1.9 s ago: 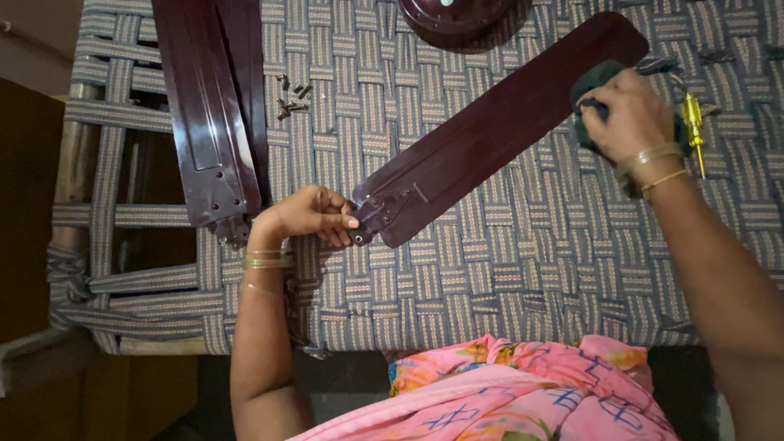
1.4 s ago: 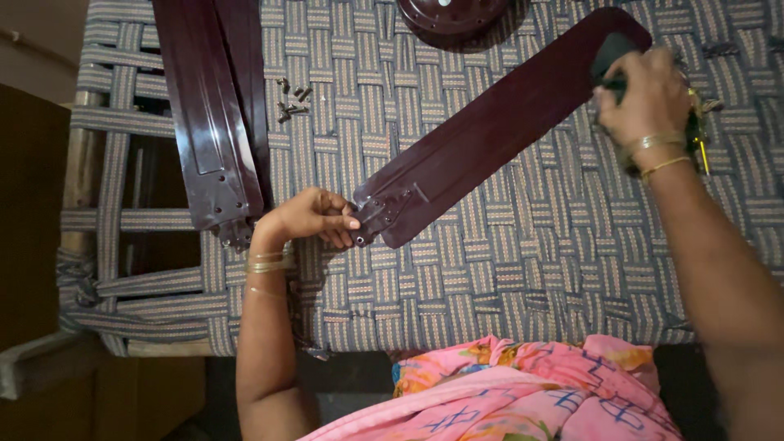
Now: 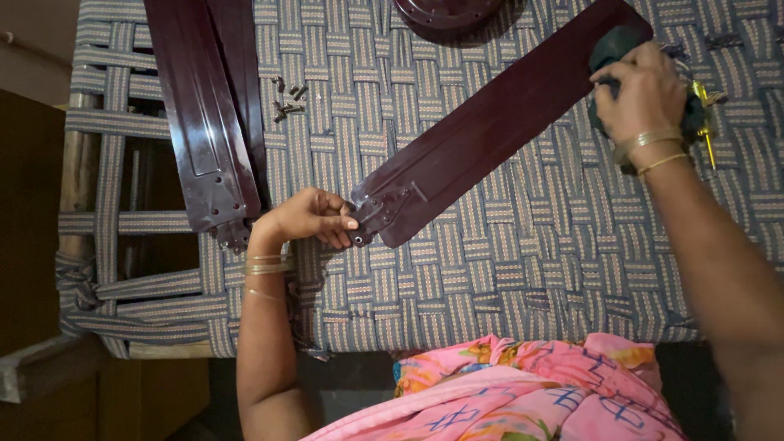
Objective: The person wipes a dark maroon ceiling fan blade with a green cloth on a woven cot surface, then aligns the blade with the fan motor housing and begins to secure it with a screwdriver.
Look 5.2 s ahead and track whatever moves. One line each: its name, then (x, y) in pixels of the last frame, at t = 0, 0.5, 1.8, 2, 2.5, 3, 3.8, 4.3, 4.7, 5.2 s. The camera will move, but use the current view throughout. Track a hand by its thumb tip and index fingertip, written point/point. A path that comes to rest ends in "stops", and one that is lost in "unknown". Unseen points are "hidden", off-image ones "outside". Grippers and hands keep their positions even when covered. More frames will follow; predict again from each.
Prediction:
green cloth: (617, 59) (603, 68) (656, 37) (650, 113) (678, 81) (616, 43) (421, 263) (436, 165) (429, 179) (420, 199)
left hand: (352, 223)/(346, 229) (353, 223)/(346, 230) (351, 225)/(345, 230) (349, 224)/(343, 229) (349, 225)/(343, 229) (349, 224)/(343, 230) (349, 224)/(343, 228) (344, 233)/(330, 232) stops
right hand: (601, 91)/(597, 91) (593, 98)/(592, 99) (634, 67)/(630, 55) (575, 110)/(575, 97) (607, 57)/(600, 47) (600, 60)/(603, 39) (413, 277)/(400, 258) (389, 184)/(389, 178) unknown

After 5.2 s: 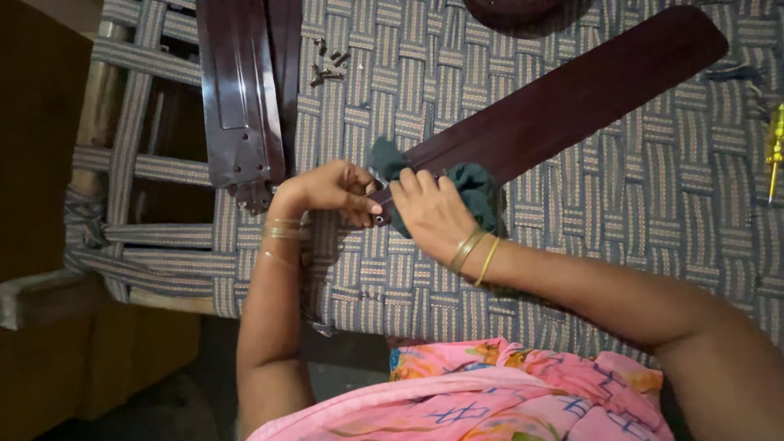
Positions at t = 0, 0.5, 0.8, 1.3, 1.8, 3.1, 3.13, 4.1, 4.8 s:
maroon fan blade: (551, 115) (547, 105) (567, 120) (597, 115) (543, 140) (562, 134) (560, 135) (591, 113) (572, 124)
green cloth: (463, 186) (691, 34) (747, 96) (546, 92) (541, 100) (679, 64) (643, 68) (559, 107) (507, 119)
left hand: (376, 209)/(369, 207) (374, 184)/(373, 179) (375, 181)/(380, 175) (397, 198)/(384, 149) (399, 203)/(384, 153) (395, 202)/(384, 163) stops
right hand: (408, 203)/(401, 183) (685, 51)/(687, 31) (779, 50)/outside (526, 120)/(529, 112) (555, 106)/(565, 106) (630, 78)/(643, 71) (596, 92)/(606, 88) (538, 139)/(541, 139) (490, 150)/(496, 148)

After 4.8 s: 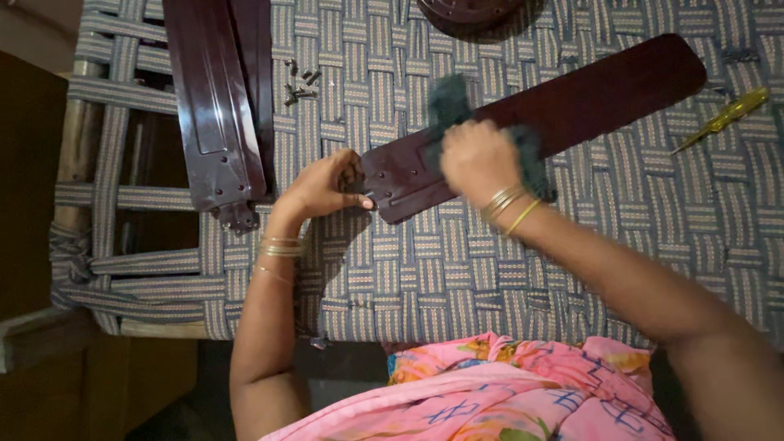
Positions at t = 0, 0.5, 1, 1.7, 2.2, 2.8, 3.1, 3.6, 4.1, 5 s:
maroon fan blade: (534, 120) (526, 128) (528, 127) (512, 130) (518, 129) (554, 132) (528, 173) (524, 187) (685, 165) (664, 230)
green cloth: (472, 120) (651, 35) (388, 170) (392, 141) (653, 36) hidden hidden hidden hidden (767, 68)
round maroon fan motor housing: (473, 11) (473, 11) (473, 11) (473, 11) (473, 11) (473, 11) (473, 11) (473, 11) (447, 0) (445, 47)
left hand: (370, 208)/(358, 172) (368, 210)/(355, 173) (365, 203)/(352, 169) (364, 208)/(351, 174) (366, 209)/(352, 175) (361, 193)/(366, 175) (371, 206)/(382, 205) (300, 225)/(265, 204) outside (435, 17)/(433, 16)
right hand: (458, 152)/(464, 149) (664, 56)/(669, 50) (365, 197)/(373, 188) (376, 170)/(378, 159) (639, 83)/(650, 99) (665, 145)/(716, 84) (570, 196)/(537, 136) (564, 222)/(531, 122) (670, 271)/(734, 184) (670, 286)/(724, 217)

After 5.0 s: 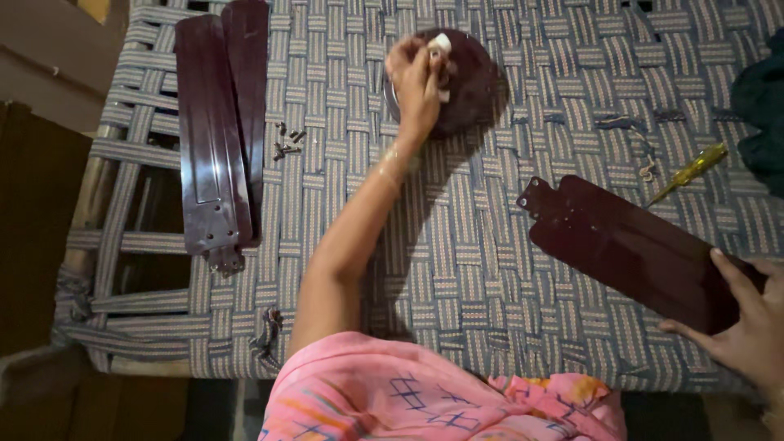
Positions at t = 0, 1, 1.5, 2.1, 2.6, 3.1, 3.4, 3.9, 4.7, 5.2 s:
maroon fan blade: (662, 267) hidden hidden (648, 267) (651, 276) (647, 281) (634, 282) (644, 286) (669, 315) (668, 310)
round maroon fan motor housing: (446, 81) (466, 221) stops
small metal screw: hidden hidden hidden hidden (296, 119) (370, 145) (409, 177) (470, 227) (537, 263) (534, 228)
left hand: (437, 53)/(436, 52) (315, 134)/(308, 118) (285, 133)/(289, 126) (298, 131)/(294, 126) (290, 122)/(288, 120) (372, 148)/(372, 145) (409, 180)/(408, 171) (462, 228)/(460, 210) (508, 300)/(508, 278) (549, 304)/(565, 271)

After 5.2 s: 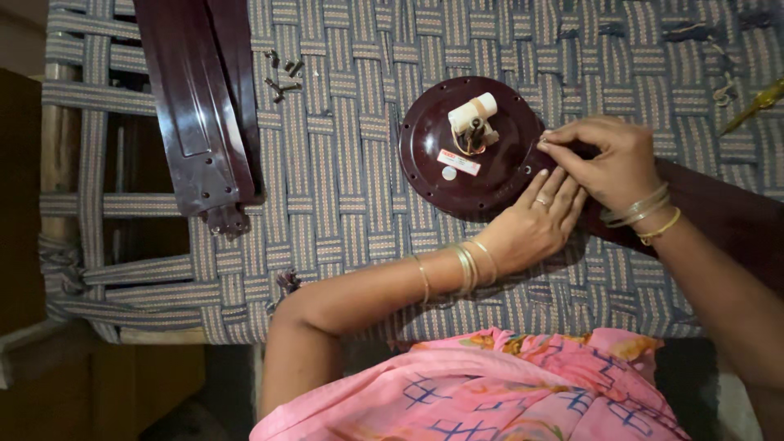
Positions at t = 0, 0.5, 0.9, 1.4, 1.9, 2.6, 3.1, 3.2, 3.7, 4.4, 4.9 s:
right hand: (548, 143)/(553, 133) (553, 150)/(550, 141) (555, 154)/(551, 145) (554, 158)/(549, 147) (549, 160)/(543, 151) (553, 155)/(547, 149) (553, 150)/(542, 149) (558, 151)/(541, 150) (545, 150)/(540, 145) (549, 147)/(537, 141) (544, 152)/(536, 144)

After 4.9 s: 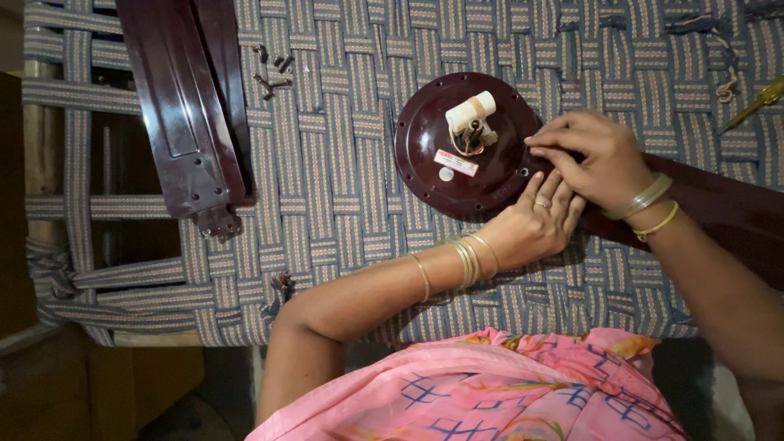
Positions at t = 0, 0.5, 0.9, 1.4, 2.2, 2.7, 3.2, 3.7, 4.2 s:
maroon fan blade: (701, 206) (697, 206) (698, 209) (697, 209) (695, 207) (664, 208) (671, 205) stops
right hand: (542, 150)/(534, 141) (530, 157)/(542, 148) (539, 151)/(539, 143) (553, 149)/(532, 142) (529, 167)/(526, 149) (701, 121)/(688, 122) (694, 226)/(688, 219) (627, 237)/(640, 225) (627, 249)/(639, 228)

